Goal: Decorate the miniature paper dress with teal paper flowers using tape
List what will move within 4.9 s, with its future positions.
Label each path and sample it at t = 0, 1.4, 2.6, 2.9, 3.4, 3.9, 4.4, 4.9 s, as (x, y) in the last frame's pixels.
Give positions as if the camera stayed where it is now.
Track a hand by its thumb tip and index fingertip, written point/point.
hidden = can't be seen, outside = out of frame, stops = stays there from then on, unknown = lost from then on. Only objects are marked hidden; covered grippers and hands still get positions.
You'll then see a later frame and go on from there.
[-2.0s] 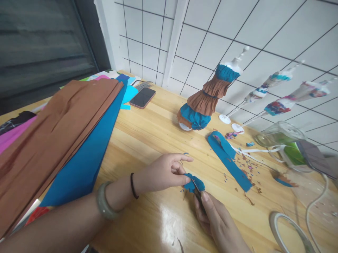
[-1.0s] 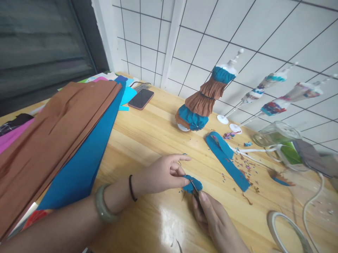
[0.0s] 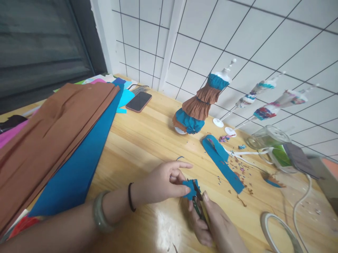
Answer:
small teal paper flower cutout: (190, 189) (182, 170) stops
yellow-handled thread snips: (201, 201) (188, 176) stops
left hand: (191, 193)/(192, 168) (183, 171)/(182, 151) (185, 170)/(181, 153) (183, 169)/(180, 151) (183, 170)/(180, 152) (183, 173)/(181, 154) (183, 170)/(181, 153) (182, 170)/(181, 153)
right hand: (202, 189)/(188, 210) (188, 171)/(184, 190) (189, 169)/(187, 192) (187, 170)/(185, 190) (187, 169)/(186, 191) (188, 169)/(189, 195) (187, 170)/(184, 190) (187, 170)/(186, 192)

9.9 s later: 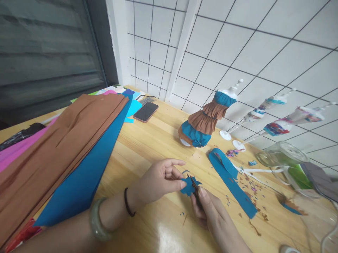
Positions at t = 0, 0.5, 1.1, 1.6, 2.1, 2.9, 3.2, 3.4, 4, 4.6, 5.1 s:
small teal paper flower cutout: (189, 186) (187, 186) (185, 186) (184, 184) (183, 183) (182, 184) (182, 184) (182, 183) (183, 190) (187, 184) (187, 182)
yellow-handled thread snips: (198, 195) (197, 194) (196, 194) (195, 193) (195, 193) (195, 193) (195, 193) (195, 191) (204, 187) (208, 185) (215, 195)
left hand: (187, 184)/(185, 165) (186, 183)/(185, 164) (185, 182)/(184, 162) (185, 181)/(183, 161) (184, 180)/(183, 160) (184, 179)/(182, 159) (183, 179)/(182, 159) (183, 179)/(182, 160) (187, 187)/(185, 168) (193, 188)/(187, 191) (192, 187)/(184, 189)
right hand: (198, 187)/(198, 211) (196, 188)/(199, 210) (195, 188)/(198, 211) (196, 188)/(198, 212) (195, 190)/(198, 213) (194, 190)/(198, 213) (194, 190)/(199, 212) (197, 188)/(200, 210) (189, 188)/(188, 192) (197, 182)/(193, 186) (221, 190)/(207, 200)

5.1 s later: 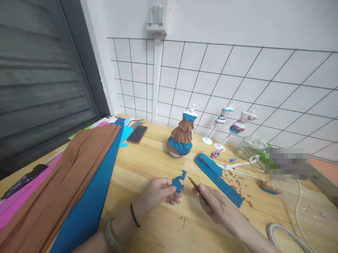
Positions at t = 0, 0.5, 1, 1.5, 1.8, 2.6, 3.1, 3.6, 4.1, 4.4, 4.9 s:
small teal paper flower cutout: (177, 186) (181, 202) (182, 203) (182, 205) (182, 203) stops
yellow-handled thread snips: (199, 190) (195, 211) (195, 207) (197, 202) (199, 200) (190, 205) stops
left hand: (181, 187)/(177, 193) (183, 204)/(179, 209) (182, 204)/(181, 210) (185, 205)/(182, 212) (188, 204)/(184, 208) (182, 198)/(180, 204) stops
right hand: (201, 184)/(196, 197) (197, 211)/(205, 231) (197, 209)/(206, 229) (183, 205)/(187, 211) (184, 203)/(188, 211) (190, 205)/(193, 222) (190, 206)/(196, 223) (192, 204)/(197, 223) stops

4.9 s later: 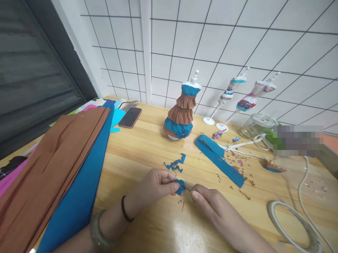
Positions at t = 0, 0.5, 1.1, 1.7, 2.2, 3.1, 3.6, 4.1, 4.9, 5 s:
right hand: (191, 191)/(198, 210) (191, 192)/(197, 209) (191, 192)/(198, 209) (191, 191)/(196, 207) (190, 191)/(193, 207) (190, 192)/(192, 208) (191, 192)/(192, 209) (190, 191)/(196, 209) (191, 189)/(193, 206) (191, 190)/(191, 205)

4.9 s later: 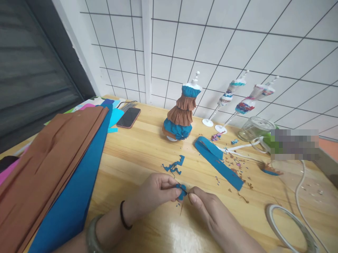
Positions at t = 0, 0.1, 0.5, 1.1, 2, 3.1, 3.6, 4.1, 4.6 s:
small teal paper flower cutout: (181, 191) (181, 191) (180, 194) (180, 195) (183, 196) (184, 198) (184, 199) (180, 197) (183, 207)
yellow-handled thread snips: (189, 193) (189, 193) (188, 194) (189, 194) (189, 195) (190, 196) (189, 196) (202, 176) (205, 174)
left hand: (183, 192)/(183, 195) (182, 192)/(183, 192) (182, 193)/(182, 190) (183, 194)/(180, 195) (186, 198)/(184, 202) (188, 199)/(188, 202) (187, 202)/(187, 205) (186, 197)/(183, 205) (186, 210)/(181, 197)
right hand: (190, 192)/(192, 210) (189, 193)/(190, 209) (188, 196)/(188, 206) (189, 197)/(186, 205) (190, 197)/(187, 209) (191, 199)/(188, 210) (191, 199)/(189, 212) (202, 181)/(200, 171) (184, 201)/(184, 217)

